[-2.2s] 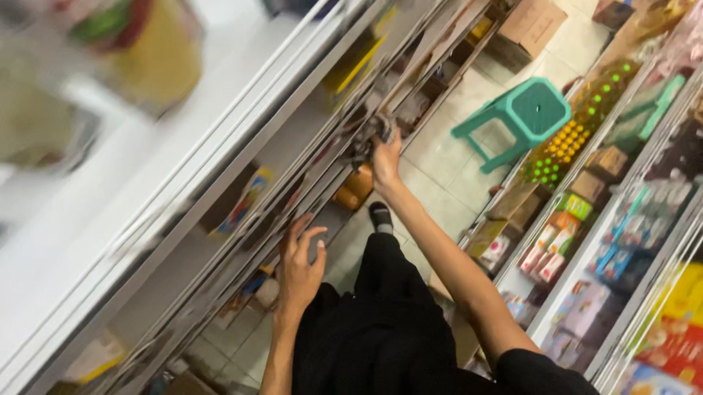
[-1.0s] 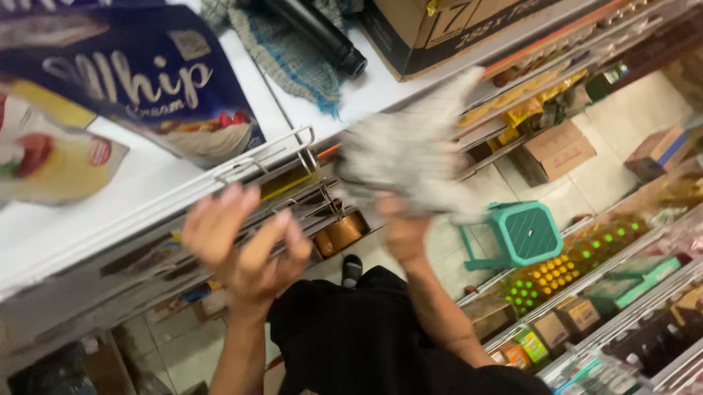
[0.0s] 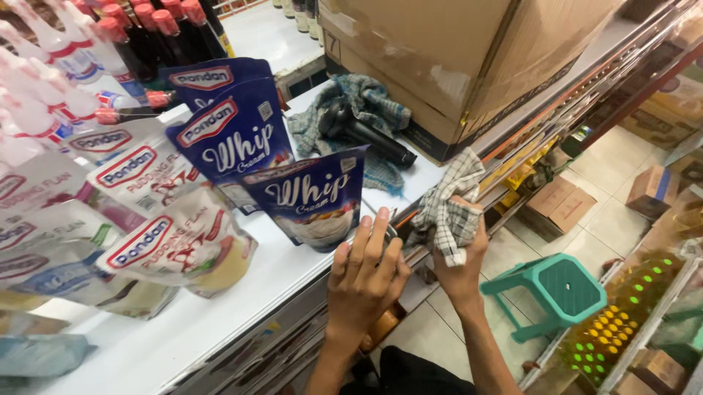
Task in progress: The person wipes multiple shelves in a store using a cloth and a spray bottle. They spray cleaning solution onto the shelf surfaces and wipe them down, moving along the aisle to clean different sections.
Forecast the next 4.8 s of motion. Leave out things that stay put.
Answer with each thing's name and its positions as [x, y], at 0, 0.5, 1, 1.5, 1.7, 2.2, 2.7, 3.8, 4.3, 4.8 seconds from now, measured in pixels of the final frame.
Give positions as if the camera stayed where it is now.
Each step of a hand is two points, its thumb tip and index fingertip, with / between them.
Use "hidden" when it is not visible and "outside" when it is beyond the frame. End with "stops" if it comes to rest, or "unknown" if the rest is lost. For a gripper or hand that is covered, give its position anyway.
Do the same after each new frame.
white checkered cloth: [448, 205] [465, 192] [453, 201] [463, 191] [470, 178] [485, 159] [486, 146] [561, 85] [610, 57] [631, 55]
left hand: [397, 252]/[394, 237] [400, 253]/[397, 240] [406, 240]/[405, 236] [399, 235]/[398, 233] [402, 233]/[397, 231] [384, 234]/[382, 236] [373, 234]/[373, 236] [579, 123]/[579, 98] [590, 98]/[611, 69] [590, 73]/[622, 60]
right hand: [432, 228]/[445, 202] [453, 209]/[464, 190] [447, 219]/[459, 193] [452, 192]/[460, 178] [446, 190]/[472, 172] [475, 167]/[501, 145] [474, 167]/[490, 145] [551, 112]/[575, 73] [606, 61]/[633, 34] [638, 51]/[665, 39]

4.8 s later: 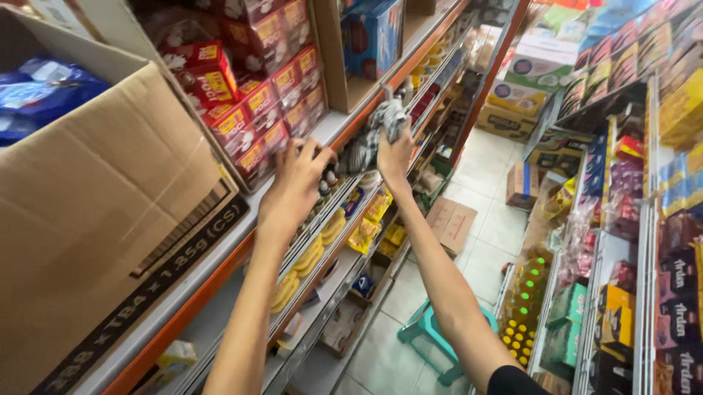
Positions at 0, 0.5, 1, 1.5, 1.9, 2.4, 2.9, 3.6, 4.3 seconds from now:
white checkered cloth: [379, 128] [375, 91] [375, 80] [342, 128] [255, 239] outside outside outside outside
left hand: [311, 177]/[333, 160] [309, 193]/[328, 155] [304, 177]/[322, 149] [332, 232]/[329, 220] [266, 373]/[257, 379] outside outside outside outside
right hand: [381, 125]/[402, 109] [378, 103]/[399, 69] [377, 93]/[395, 61] [340, 141]/[351, 119] [250, 242]/[259, 213] outside outside outside outside

